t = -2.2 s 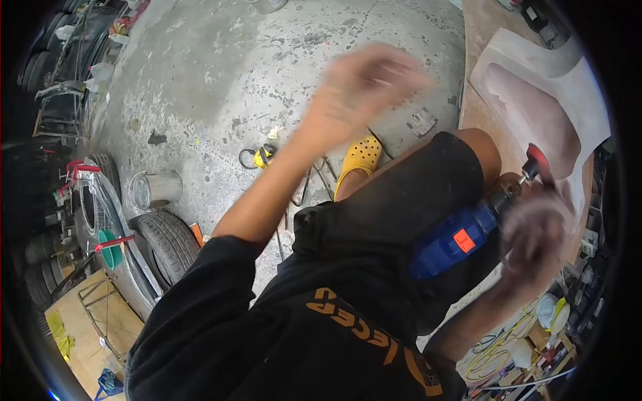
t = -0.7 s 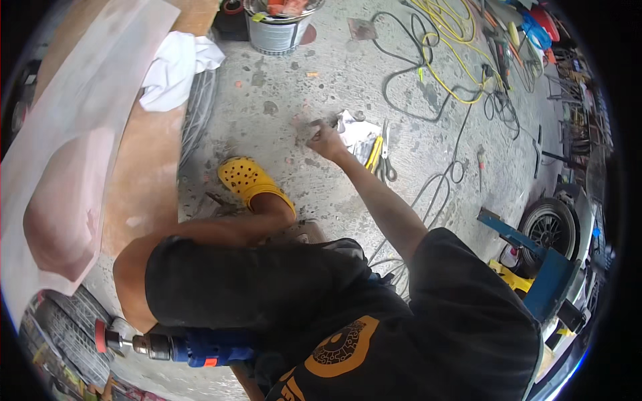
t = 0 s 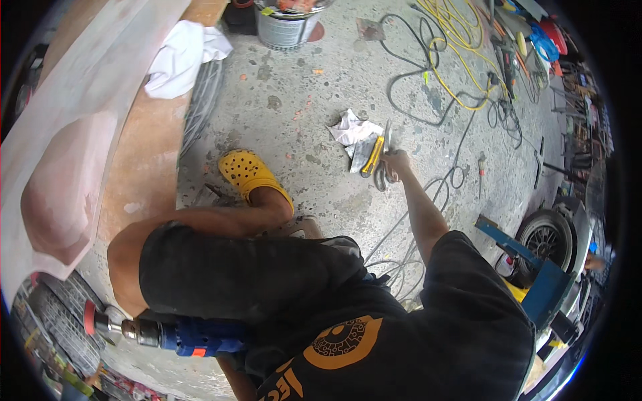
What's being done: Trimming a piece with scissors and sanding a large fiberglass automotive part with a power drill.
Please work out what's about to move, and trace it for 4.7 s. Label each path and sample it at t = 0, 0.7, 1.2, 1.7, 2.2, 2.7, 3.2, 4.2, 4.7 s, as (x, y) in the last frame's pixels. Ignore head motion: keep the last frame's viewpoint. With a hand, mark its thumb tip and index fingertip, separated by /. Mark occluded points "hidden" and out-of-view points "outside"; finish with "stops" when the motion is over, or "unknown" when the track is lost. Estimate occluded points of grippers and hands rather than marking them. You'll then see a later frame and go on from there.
large black-handled scissors: (385, 160) outside outside (163, 390) (149, 395) outside outside (172, 373) (169, 371)
curved reddish sandpaper scrap: (330, 150) (347, 234) (200, 339) (195, 337) (144, 297) (114, 296) (102, 299) (90, 289) (85, 303)
left hand: (187, 303)/(186, 296) (153, 396)/(142, 366) (195, 399)/(193, 378) (199, 390)/(199, 378) (194, 389)/(176, 359) (121, 378)/(108, 361) (126, 392)/(119, 378) (201, 344)/(184, 337) (213, 355)/(194, 343)
right hand: (380, 156)/(389, 157) (308, 297)/(251, 256) outside/(169, 389) outside/(165, 391) (111, 370)/(108, 362) (106, 357)/(96, 343) (116, 364)/(102, 351) (107, 347)/(94, 332) (99, 356)/(91, 341)

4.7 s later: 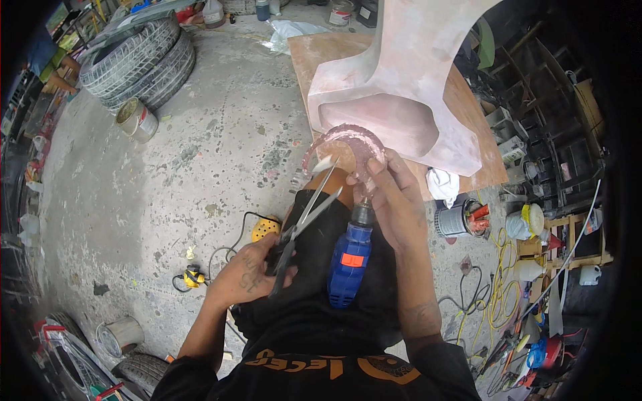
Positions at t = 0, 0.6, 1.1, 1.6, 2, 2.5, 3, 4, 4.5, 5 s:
large black-handled scissors: (294, 233) (329, 200) (328, 202) (318, 203) (284, 204) (178, 206) (217, 155) (307, 203) (306, 207) (297, 209)
red and black sanding pad with socket: hidden hidden hidden hidden hidden hidden (288, 181) (335, 182) (331, 188) (320, 190)
curved reddish sandpaper scrap: (349, 138) (326, 157) (321, 164) (311, 168) (272, 184) (161, 209) stops
left hand: (292, 277)/(286, 253) (319, 246)/(313, 222) (312, 248)/(313, 217) (297, 245)/(302, 218) (287, 245)/(286, 223) (190, 203)/(202, 201) (273, 186)/(264, 174) (303, 254)/(302, 224) (303, 258)/(301, 228) (297, 255)/(298, 230)
right hand: (375, 163)/(363, 150) (352, 181)/(353, 164) (354, 186)/(357, 164) (344, 188)/(344, 167) (298, 190)/(293, 173) (274, 175)/(273, 166) (286, 197)/(284, 166) (330, 204)/(331, 158) (324, 215)/(329, 171) (316, 214)/(315, 174)

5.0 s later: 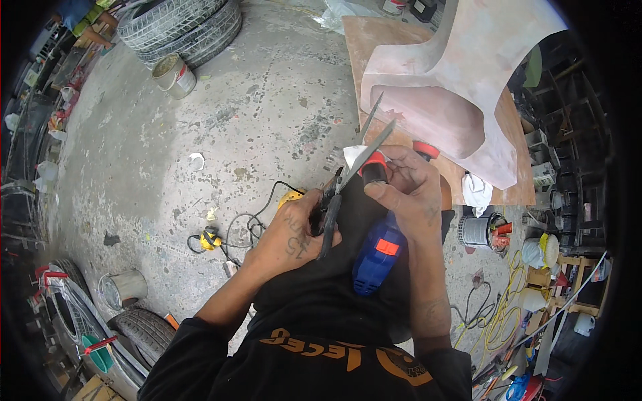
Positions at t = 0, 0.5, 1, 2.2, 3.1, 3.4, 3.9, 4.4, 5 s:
large black-handled scissors: (339, 185) (331, 185) (324, 186) (274, 172) (320, 186) (298, 191) (316, 183) (314, 187) (315, 182)
red and black sanding pad with socket: (373, 168) (361, 172) (354, 176) (337, 170) (346, 179) (347, 173) (345, 185) (344, 180) (344, 176)
left hand: (331, 232)/(335, 208) (321, 228)/(322, 202) (309, 231)/(310, 203) (285, 205)/(282, 175) (312, 234)/(303, 195) (304, 232)/(302, 198) (300, 234)/(288, 187) (290, 235)/(290, 211) (302, 231)/(290, 184)
right hand: (365, 193)/(371, 152) (356, 199)/(356, 153) (351, 203)/(347, 162) (338, 194)/(334, 162) (343, 199)/(337, 161) (346, 202)/(340, 154) (344, 207)/(338, 178) (347, 211)/(337, 175) (344, 205)/(338, 164)

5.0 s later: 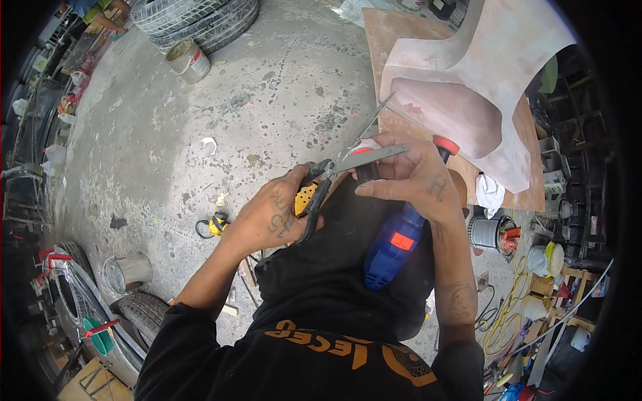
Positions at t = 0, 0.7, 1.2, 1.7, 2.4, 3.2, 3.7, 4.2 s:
large black-handled scissors: (332, 170) (332, 175) (332, 169) (329, 170) (329, 175) (324, 181) (330, 172) (331, 177)
left hand: (317, 220)/(306, 171) (315, 224)/(313, 193) (316, 218)/(307, 172) (314, 217)/(307, 175) (311, 216)/(311, 185) (311, 224)/(320, 203) (320, 223)/(311, 171) (320, 222)/(315, 182)
right hand: (364, 195)/(359, 153) (365, 191)/(360, 144) (361, 195)/(354, 152) (362, 195)/(355, 151) (363, 202)/(353, 159) (359, 193)/(352, 155) (360, 200)/(354, 156) (356, 197)/(353, 167)

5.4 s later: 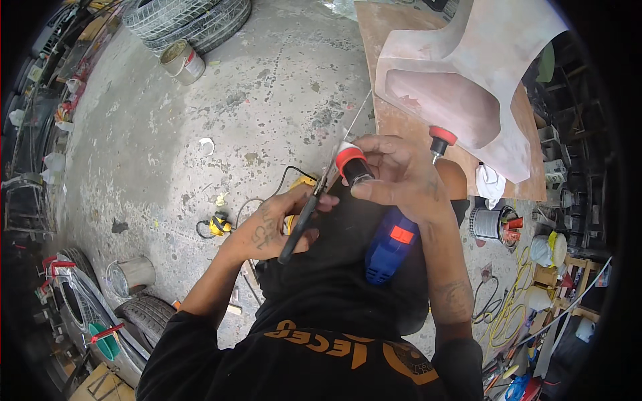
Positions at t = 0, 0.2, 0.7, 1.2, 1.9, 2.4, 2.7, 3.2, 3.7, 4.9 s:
large black-handled scissors: (323, 182) (326, 178) (324, 187) (324, 187) (323, 190) (318, 186) (320, 189) (252, 149) (308, 169) (324, 179)
red and black sanding pad with socket: (353, 165) (351, 175) (353, 191) (357, 177) (352, 197) (350, 187) (354, 194) (349, 184) (361, 173) (360, 186)
left hand: (314, 240)/(328, 201) (312, 229)/(311, 185) (304, 235)/(315, 197) (308, 239)/(315, 190) (304, 241)/(304, 192) (294, 236)/(298, 199) (304, 237)/(301, 182) (271, 185)/(278, 175) (306, 216)/(305, 175) (294, 219)/(294, 177)
right hand: (357, 196)/(343, 149) (353, 203)/(344, 167) (357, 220)/(339, 174) (363, 209)/(347, 171) (356, 222)/(341, 184) (354, 215)/(340, 169) (358, 221)/(345, 180) (354, 212)/(342, 175) (358, 199)/(348, 158) (357, 211)/(349, 164)

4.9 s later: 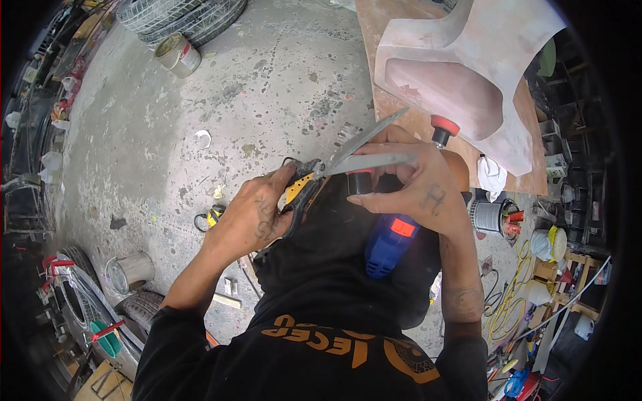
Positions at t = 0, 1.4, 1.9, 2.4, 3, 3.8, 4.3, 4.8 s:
large black-handled scissors: (322, 171) (291, 159) (256, 170) (308, 190) stops
blue power drill: (394, 238) (394, 238) (394, 238) (394, 238) (399, 235) (349, 248) (340, 251) (338, 250)
red and black sanding pad with socket: (360, 178) (364, 172) (407, 166) (483, 218) (462, 186) (406, 176) (382, 174) (370, 173)
red and black sanding pad with shank: (443, 128) (443, 128) (443, 128) (443, 128) (444, 159) (422, 190) (425, 215) (377, 191)
left hand: (293, 212)/(292, 169) (295, 194)/(298, 166) (254, 177)/(250, 183) (267, 141)/(262, 144) (469, 148)/(455, 148) (426, 215)/(441, 165) (417, 269)/(444, 223) (372, 241)/(408, 180)
right hand: (357, 204)/(349, 155) (361, 197)/(356, 156) (392, 186)/(415, 156) (466, 213)/(488, 202) (454, 182)/(452, 168) (394, 190)/(387, 170) (368, 195)/(371, 166) (356, 189)/(360, 171)

